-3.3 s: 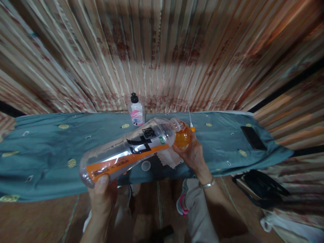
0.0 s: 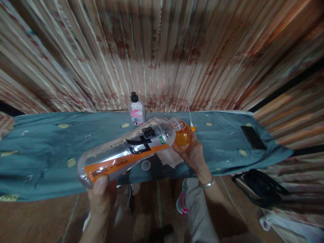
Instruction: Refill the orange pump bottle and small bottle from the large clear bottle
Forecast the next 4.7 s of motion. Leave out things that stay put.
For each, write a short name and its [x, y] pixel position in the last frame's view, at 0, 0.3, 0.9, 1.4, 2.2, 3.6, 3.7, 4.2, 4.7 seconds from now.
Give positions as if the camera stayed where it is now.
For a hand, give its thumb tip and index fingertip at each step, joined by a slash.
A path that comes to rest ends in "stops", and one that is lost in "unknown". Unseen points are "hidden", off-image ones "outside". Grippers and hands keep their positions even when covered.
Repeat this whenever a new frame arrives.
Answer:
large clear bottle with orange label: [129, 153] [128, 153] [129, 153] [129, 153] [133, 147] [125, 149] stops
round orange bottle: [182, 136] [182, 136] [182, 136] [182, 136] [181, 134] [174, 132] stops
left hand: [108, 171]/[99, 149] [108, 171]/[96, 147] [109, 170]/[100, 150] [109, 170]/[97, 149] [111, 165]/[110, 150] [96, 172]/[104, 154] [96, 171]/[103, 154] [98, 173]/[103, 155] [99, 173]/[106, 155]

